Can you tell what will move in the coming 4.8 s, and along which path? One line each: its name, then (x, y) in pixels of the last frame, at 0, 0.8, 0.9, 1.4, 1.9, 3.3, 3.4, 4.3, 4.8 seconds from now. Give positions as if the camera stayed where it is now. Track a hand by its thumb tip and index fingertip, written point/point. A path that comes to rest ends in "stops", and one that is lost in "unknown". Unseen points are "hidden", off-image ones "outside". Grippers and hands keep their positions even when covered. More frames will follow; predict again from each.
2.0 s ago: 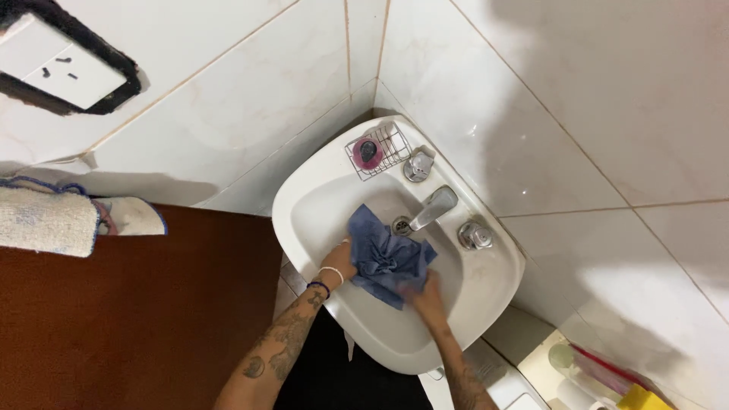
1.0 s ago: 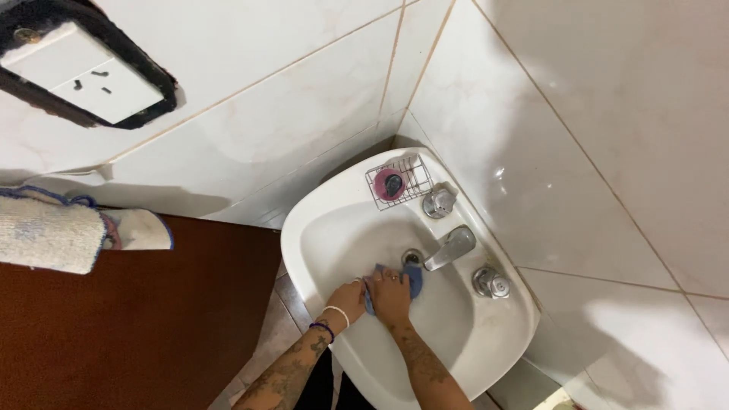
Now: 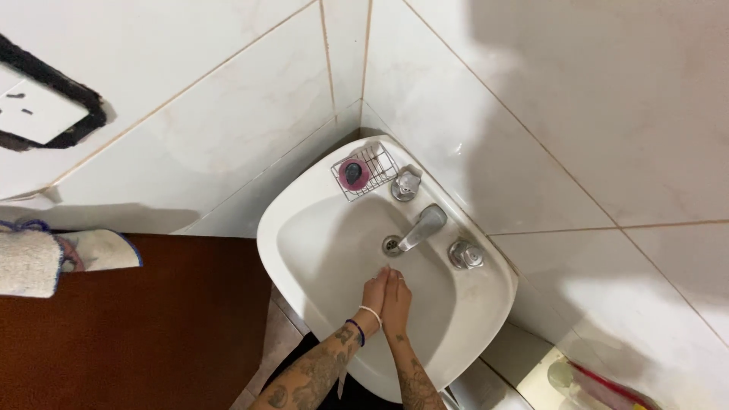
blue cloth: (383, 294) (395, 298) (401, 297) (399, 293) (395, 308) (391, 270) (384, 284) (433, 281) (396, 276)
left hand: (388, 267)/(398, 276) (388, 280)/(376, 282) (394, 286)/(385, 286) (385, 275)/(382, 282) (391, 265)/(391, 283) (334, 240)/(346, 252) (334, 240)/(343, 254) (364, 282)/(354, 268) (354, 244)/(366, 257)
right hand: (387, 273)/(380, 270) (432, 271)/(411, 262) (442, 278)/(420, 265) (418, 265)/(429, 271) (399, 272)/(396, 284) (434, 286)/(431, 290) (426, 308)/(426, 304) (470, 251)/(456, 253) (447, 269)/(438, 265)

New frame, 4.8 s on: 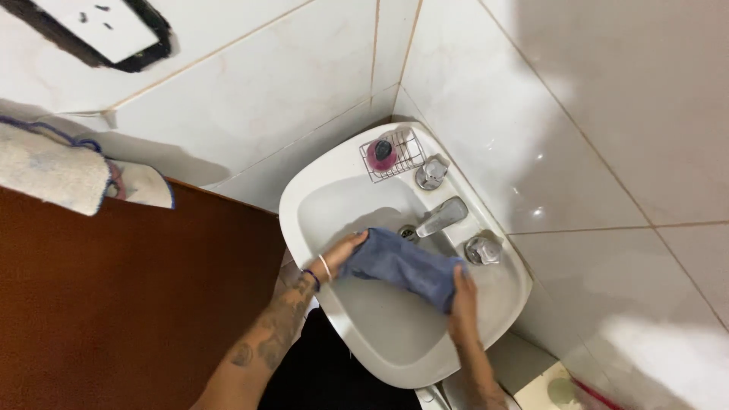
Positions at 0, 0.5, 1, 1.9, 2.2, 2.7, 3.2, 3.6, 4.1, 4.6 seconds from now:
blue cloth: (404, 266) (395, 273) (383, 264) (397, 273) (406, 276) (396, 268) (381, 277) (401, 279) (393, 275) (375, 256)
left hand: (368, 229)/(378, 245) (392, 247)/(393, 261) (413, 236)/(416, 250) (366, 263)/(371, 262) (380, 291)/(392, 270) (392, 237)/(394, 235) (394, 263)/(401, 275) (389, 253)/(385, 268) (384, 235)/(387, 242) (332, 203)/(342, 200)
right hand: (457, 266)/(448, 262) (407, 240)/(393, 255) (416, 251)/(415, 253) (455, 263)/(443, 258) (459, 266)/(458, 253) (415, 259)/(413, 288) (400, 238)/(398, 266) (395, 251)/(390, 275) (398, 322)/(405, 291) (432, 272)/(420, 270)

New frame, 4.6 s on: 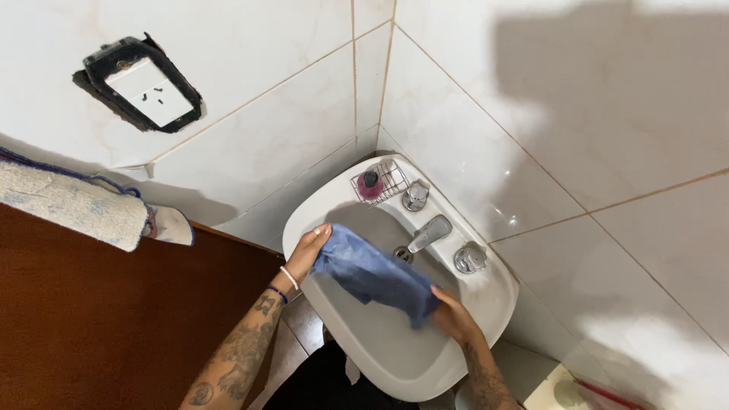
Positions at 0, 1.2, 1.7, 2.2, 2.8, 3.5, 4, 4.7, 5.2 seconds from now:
blue cloth: (375, 273) (392, 272) (403, 281) (371, 266) (383, 280) (384, 269) (393, 289) (372, 275) (379, 285)
left hand: (332, 229)/(340, 226) (390, 266)/(395, 263) (394, 274)/(391, 266) (375, 242)/(370, 244) (379, 258)/(367, 235) (354, 249)/(361, 240) (353, 254)/(367, 268) (381, 278)/(397, 284) (367, 254)/(387, 265)
right hand: (427, 283)/(417, 283) (377, 269)/(381, 293) (382, 231)/(402, 239) (384, 284)/(379, 286) (418, 278)/(405, 277) (426, 301)/(421, 297) (429, 283)/(431, 265) (399, 262)/(396, 258) (397, 279)/(394, 273)

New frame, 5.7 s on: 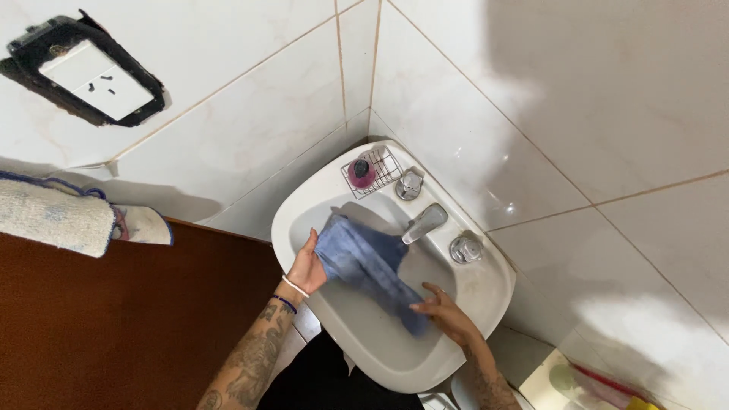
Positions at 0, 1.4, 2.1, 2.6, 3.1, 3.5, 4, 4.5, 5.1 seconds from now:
blue cloth: (368, 265) (384, 268) (382, 272) (365, 265) (370, 276) (401, 279) (401, 272) (384, 257) (377, 270)
left hand: (314, 229)/(343, 231) (370, 272)/(391, 284) (366, 262)/(387, 276) (336, 244)/(367, 243) (353, 270)/(340, 250) (363, 290)/(375, 269) (363, 252)/(369, 249) (371, 247)/(373, 264) (392, 305)/(398, 295)
right hand: (414, 307)/(421, 285) (395, 281)/(388, 274) (389, 279)/(380, 275) (415, 285)/(387, 282) (420, 271)/(410, 269) (437, 267)/(429, 273) (460, 273)/(439, 264) (391, 262)/(375, 263) (400, 278)/(390, 276)

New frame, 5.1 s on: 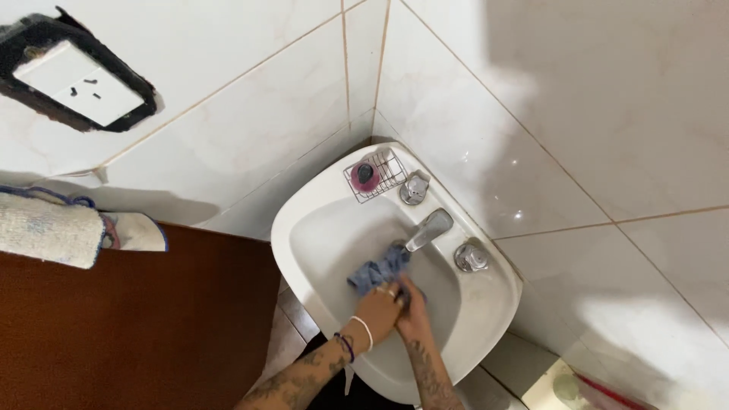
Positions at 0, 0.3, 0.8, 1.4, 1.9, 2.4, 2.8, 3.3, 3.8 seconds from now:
blue cloth: (379, 273) (391, 285) (392, 279) (390, 282) (399, 268) (399, 279) (407, 286) (406, 286) (400, 299)
left hand: (394, 310)/(401, 300) (394, 293)/(372, 274) (392, 258)/(380, 266) (401, 308)/(385, 264) (403, 293)/(393, 289) (418, 291)/(399, 290) (385, 271)/(396, 276) (385, 277)/(386, 275) (386, 283)/(386, 294)
right hand: (403, 283)/(393, 280) (413, 278)/(392, 273) (392, 272)/(393, 268) (377, 273)/(389, 267) (389, 257)/(394, 259) (401, 246)/(399, 259) (393, 276)/(409, 268) (404, 274)/(410, 281) (415, 265)/(411, 288)

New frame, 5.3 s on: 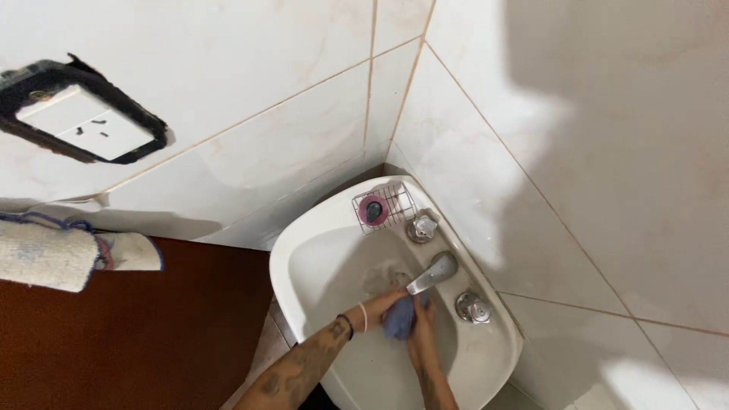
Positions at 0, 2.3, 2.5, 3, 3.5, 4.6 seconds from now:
blue cloth: (401, 317) (370, 276) (392, 294) (403, 294) (391, 293) (393, 306)
left hand: (410, 293)/(412, 293) (384, 261)/(378, 256) (403, 272)/(401, 268) (413, 271)/(401, 273) (398, 270)/(391, 271) (409, 290)/(402, 285)
right hand: (418, 295)/(417, 291) (406, 270)/(399, 270) (400, 269)/(406, 262) (407, 302)/(411, 288) (407, 287)/(408, 275) (408, 290)/(411, 282)

